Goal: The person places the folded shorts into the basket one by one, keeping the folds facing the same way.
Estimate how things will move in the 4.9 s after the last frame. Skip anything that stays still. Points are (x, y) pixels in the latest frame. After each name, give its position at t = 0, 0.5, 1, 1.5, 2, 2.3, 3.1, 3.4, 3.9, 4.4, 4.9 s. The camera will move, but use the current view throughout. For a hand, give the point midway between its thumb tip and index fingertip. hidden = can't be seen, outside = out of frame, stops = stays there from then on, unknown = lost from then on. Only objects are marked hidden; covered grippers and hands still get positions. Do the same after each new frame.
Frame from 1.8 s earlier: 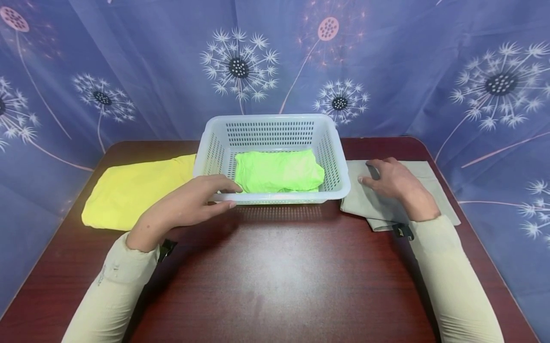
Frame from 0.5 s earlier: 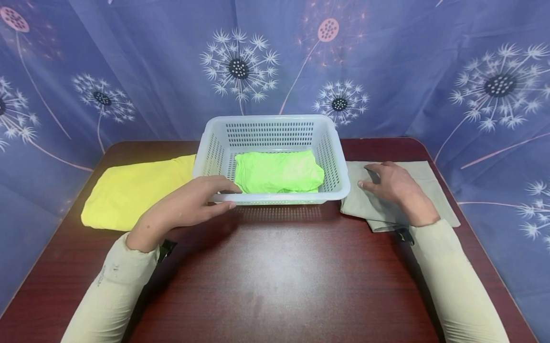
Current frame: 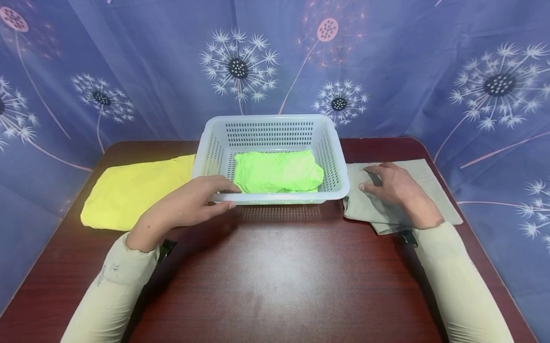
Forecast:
right hand: (367, 177) (367, 180) (367, 184) (368, 185) (370, 185) (374, 184) (376, 186) (377, 188) (374, 186) (380, 186) (386, 186)

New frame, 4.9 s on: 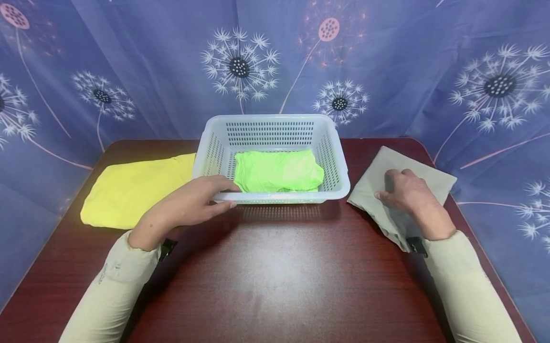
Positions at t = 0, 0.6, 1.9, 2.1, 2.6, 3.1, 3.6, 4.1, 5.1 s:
right hand: (386, 186) (391, 191) (395, 191) (394, 191) (393, 192) (393, 195) (393, 199) (391, 204) (391, 210)

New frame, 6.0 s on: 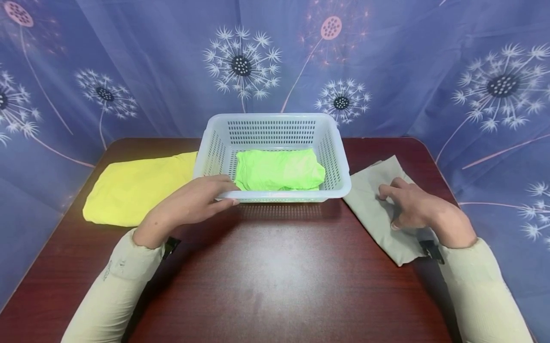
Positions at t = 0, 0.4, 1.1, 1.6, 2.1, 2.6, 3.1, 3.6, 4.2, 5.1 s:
folded grey shorts: (394, 207) (391, 209) (391, 211) (389, 214) (386, 216) (382, 219) (377, 222) (372, 226) (368, 228) (363, 234)
right hand: (392, 216) (392, 219) (391, 220) (389, 224) (387, 225) (384, 228) (380, 232) (375, 235) (371, 239) (369, 245)

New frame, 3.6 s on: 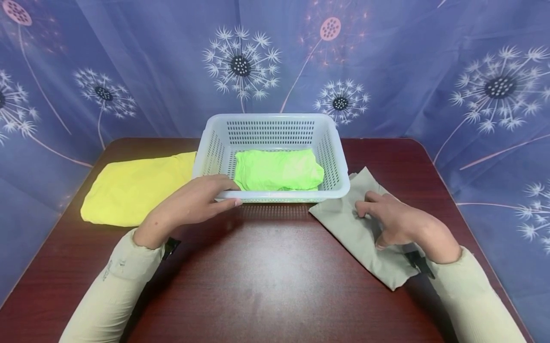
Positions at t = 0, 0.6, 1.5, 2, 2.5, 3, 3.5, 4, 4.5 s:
folded grey shorts: (370, 226) (367, 229) (362, 234) (360, 238) (358, 242) (355, 247) (353, 251) (351, 253) (350, 256)
right hand: (374, 235) (370, 239) (368, 245) (367, 248) (365, 251) (364, 254) (364, 258) (363, 259) (361, 263)

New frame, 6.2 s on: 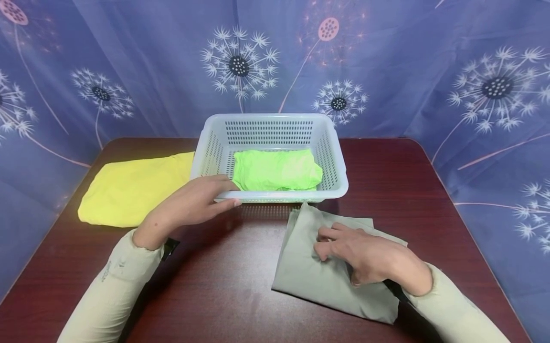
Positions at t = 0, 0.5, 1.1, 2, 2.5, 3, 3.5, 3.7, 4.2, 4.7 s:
folded grey shorts: (338, 263) (335, 263) (326, 261) (312, 261) (306, 260) (300, 259) (295, 259) (292, 259) (287, 259) (287, 258)
right hand: (347, 272) (344, 271) (335, 270) (321, 269) (314, 269) (309, 269) (303, 270) (302, 268) (295, 270) (295, 270)

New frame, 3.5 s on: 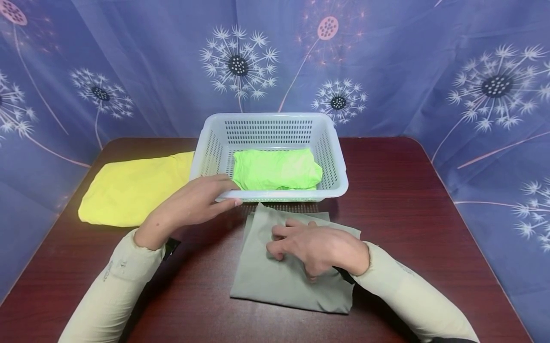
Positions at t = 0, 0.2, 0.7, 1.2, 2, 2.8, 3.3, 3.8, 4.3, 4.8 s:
folded grey shorts: (295, 258) (292, 258) (287, 258) (287, 258) (280, 258) stops
right hand: (303, 269) (302, 267) (295, 269) (295, 270) (289, 269) (288, 268) (287, 268) (287, 267) (289, 267) (296, 255)

